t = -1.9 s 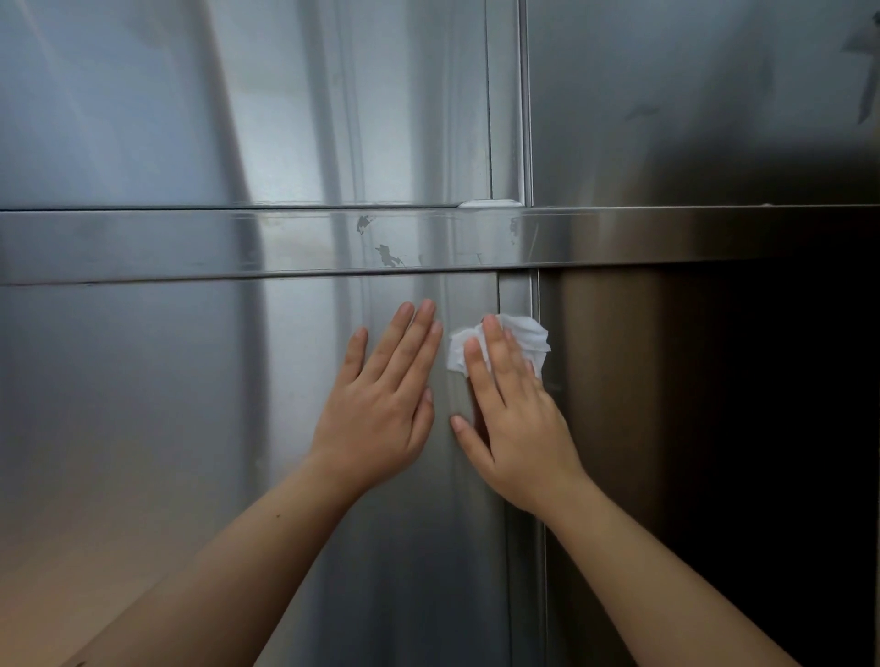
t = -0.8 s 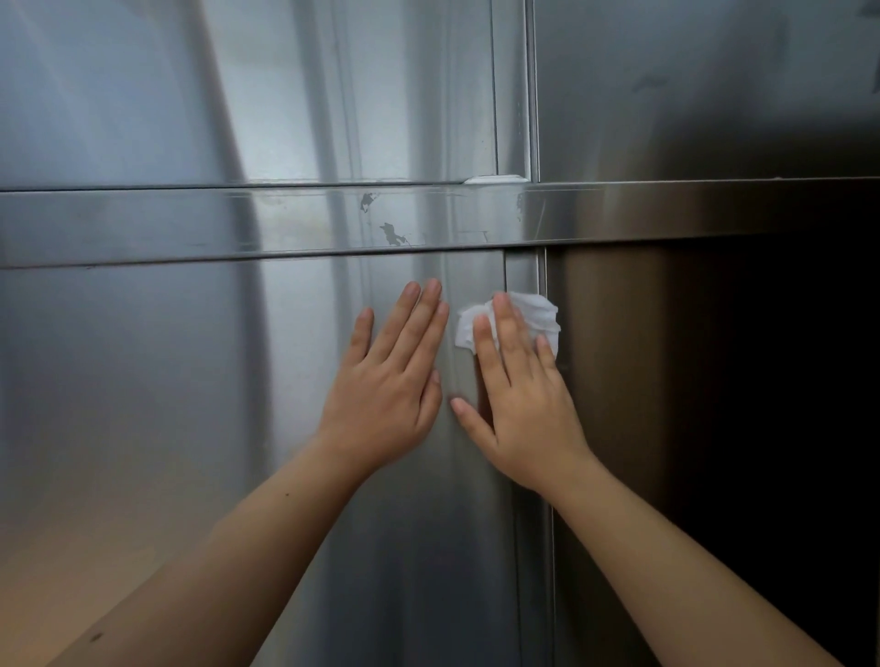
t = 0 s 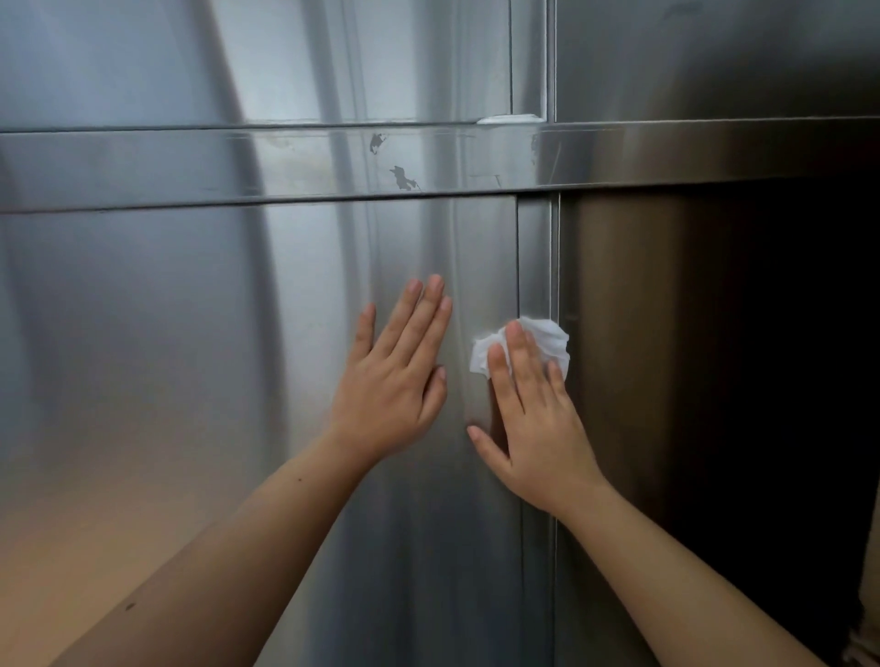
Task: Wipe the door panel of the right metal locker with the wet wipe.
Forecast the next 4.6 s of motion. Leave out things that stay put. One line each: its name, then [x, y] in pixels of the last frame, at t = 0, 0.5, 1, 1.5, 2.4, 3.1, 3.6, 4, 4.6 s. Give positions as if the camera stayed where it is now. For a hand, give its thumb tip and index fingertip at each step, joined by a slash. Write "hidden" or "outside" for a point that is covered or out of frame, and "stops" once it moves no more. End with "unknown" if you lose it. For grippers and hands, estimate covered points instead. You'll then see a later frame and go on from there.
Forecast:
white wet wipe: [524, 349] [523, 365] [523, 360] [523, 370] [523, 417] [520, 438] [522, 481] [524, 533] [523, 544]
left hand: [438, 359]/[439, 290] [444, 383]/[440, 317] [446, 397]/[441, 330] [445, 396]/[439, 331] [444, 429]/[439, 363] [443, 461]/[441, 398] [470, 509]/[459, 449] [475, 526]/[461, 469] [473, 583]/[468, 528]
right hand: [470, 417]/[496, 336] [469, 433]/[495, 353] [465, 427]/[499, 351] [469, 436]/[496, 360] [471, 474]/[495, 403] [474, 502]/[492, 424] [482, 545]/[496, 466] [486, 601]/[502, 522] [481, 612]/[502, 534]

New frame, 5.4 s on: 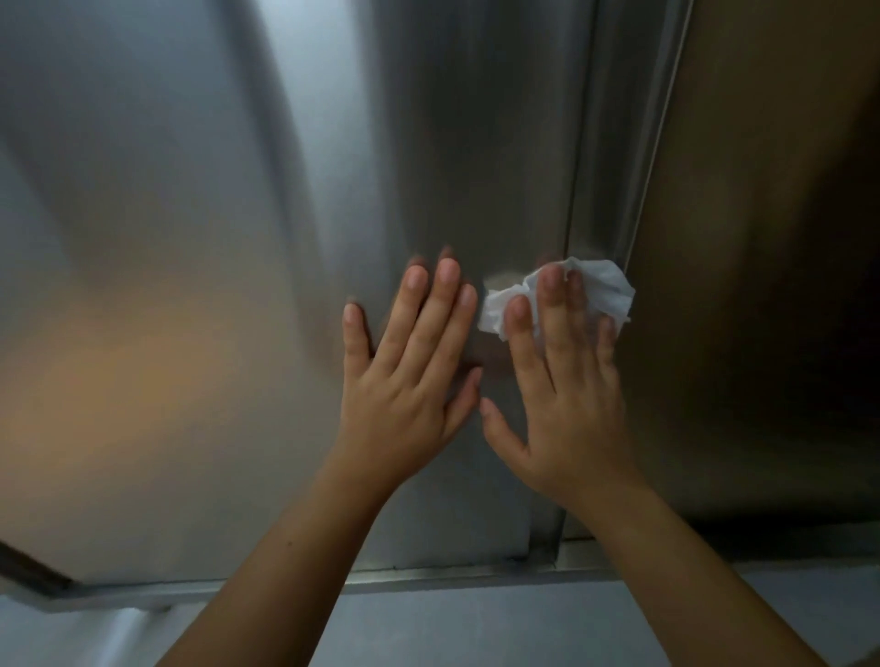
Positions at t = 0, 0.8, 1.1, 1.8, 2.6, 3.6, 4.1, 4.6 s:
white wet wipe: [561, 298] [549, 366] [543, 420] [538, 462] [533, 498] [532, 499] [528, 521] [523, 554]
left hand: [476, 354]/[463, 277] [467, 416]/[444, 366] [477, 449]/[446, 401] [480, 475]/[456, 432] [483, 491]/[461, 442] [485, 508]/[464, 441] [489, 509]/[465, 443] [480, 508]/[462, 435]
right hand: [481, 381]/[529, 283] [482, 434]/[521, 361] [478, 473]/[517, 412] [487, 510]/[515, 456] [494, 540]/[512, 489] [487, 548]/[512, 491] [490, 566]/[505, 508] [496, 602]/[501, 544]

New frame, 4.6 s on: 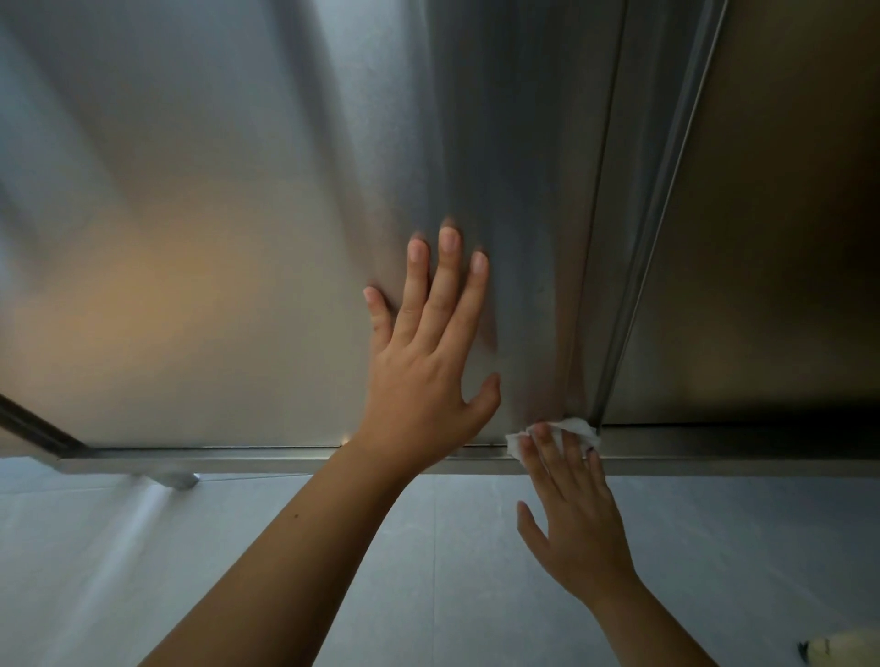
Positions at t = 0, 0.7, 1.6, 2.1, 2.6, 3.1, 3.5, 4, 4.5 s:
white wet wipe: [554, 439] [554, 441] [560, 373] [575, 162] outside hidden hidden hidden hidden
left hand: [499, 358]/[477, 245] [491, 355]/[472, 245] [497, 360]/[479, 261] [467, 239]/[409, 81] unknown
right hand: [518, 488]/[527, 428] [520, 485]/[532, 420] [501, 426]/[532, 347] [497, 268]/[542, 122] outside unknown

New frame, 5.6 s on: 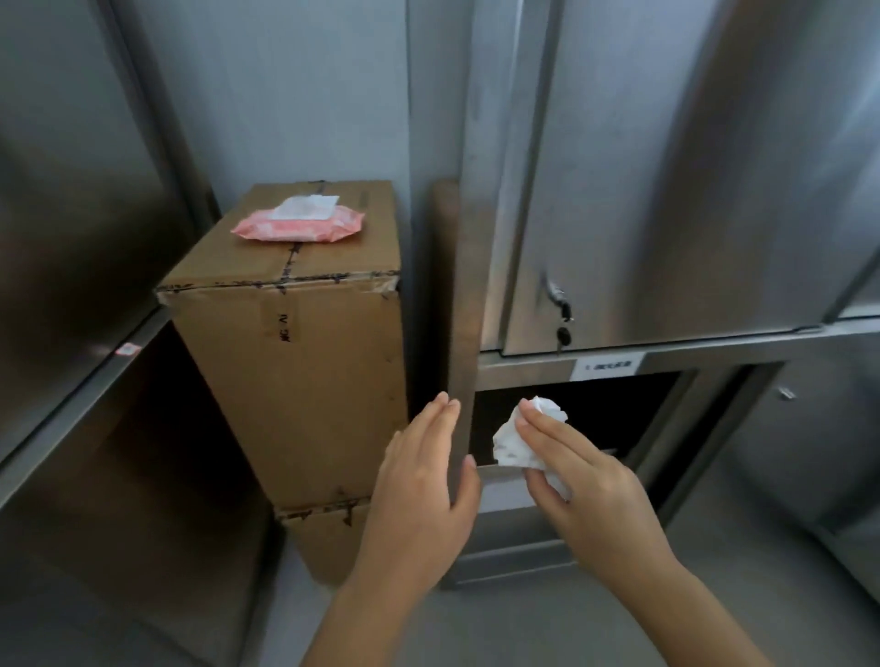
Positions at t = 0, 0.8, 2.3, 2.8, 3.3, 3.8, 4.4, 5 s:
white wet wipe: [527, 433] [772, 404] outside outside outside outside outside outside
left hand: [477, 454]/[461, 389] [682, 424]/[655, 362] outside outside outside outside outside outside
right hand: [528, 464]/[517, 416] [770, 440]/[764, 382] outside outside outside outside outside outside

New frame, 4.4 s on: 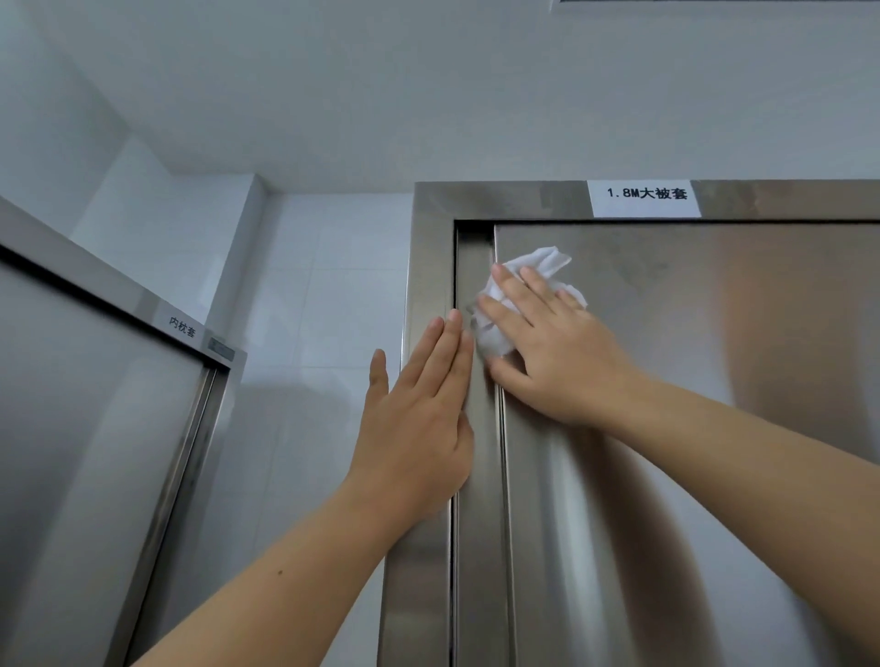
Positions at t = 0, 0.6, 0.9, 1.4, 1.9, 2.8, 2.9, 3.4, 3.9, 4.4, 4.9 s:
white wet wipe: [525, 296] [526, 288] [521, 252] [524, 247] [524, 248] [478, 257] [489, 271] [489, 286] [491, 304] [494, 335] [491, 349]
left hand: [451, 401]/[456, 336] [451, 401]/[456, 332] [454, 403]/[462, 328] [452, 402]/[458, 330] [451, 405]/[454, 331] [454, 416]/[442, 333] [453, 424]/[434, 338] [456, 433]/[426, 336] [453, 446]/[414, 347] [462, 528]/[411, 414] [461, 572]/[402, 448]
right hand: [490, 354]/[487, 320] [486, 340]/[487, 305] [471, 289]/[474, 237] [472, 278]/[479, 231] [473, 287]/[477, 233] [431, 285]/[449, 226] [429, 299]/[456, 243] [418, 317]/[458, 257] [432, 337]/[455, 277] [439, 383]/[457, 306] [420, 396]/[460, 318]

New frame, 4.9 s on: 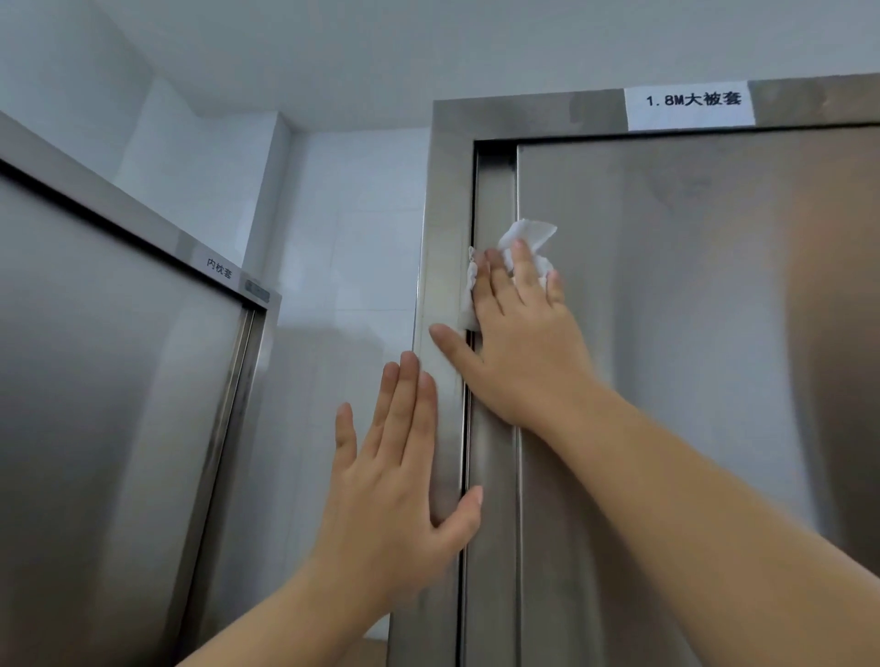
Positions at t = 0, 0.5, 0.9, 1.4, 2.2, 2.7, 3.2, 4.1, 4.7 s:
white wet wipe: [507, 272] [511, 327] [505, 416] [504, 455] [508, 534] [510, 637] [513, 663] outside outside
left hand: [473, 480]/[419, 369] [480, 555]/[429, 426] [473, 661]/[421, 494] outside/[412, 518] outside/[398, 582] outside/[395, 616] outside/[395, 664] outside outside
right hand: [434, 317]/[478, 244] [447, 379]/[484, 288] [428, 463]/[476, 389] [423, 514]/[476, 425] [425, 606]/[477, 498] outside/[474, 582] outside/[476, 606] outside outside

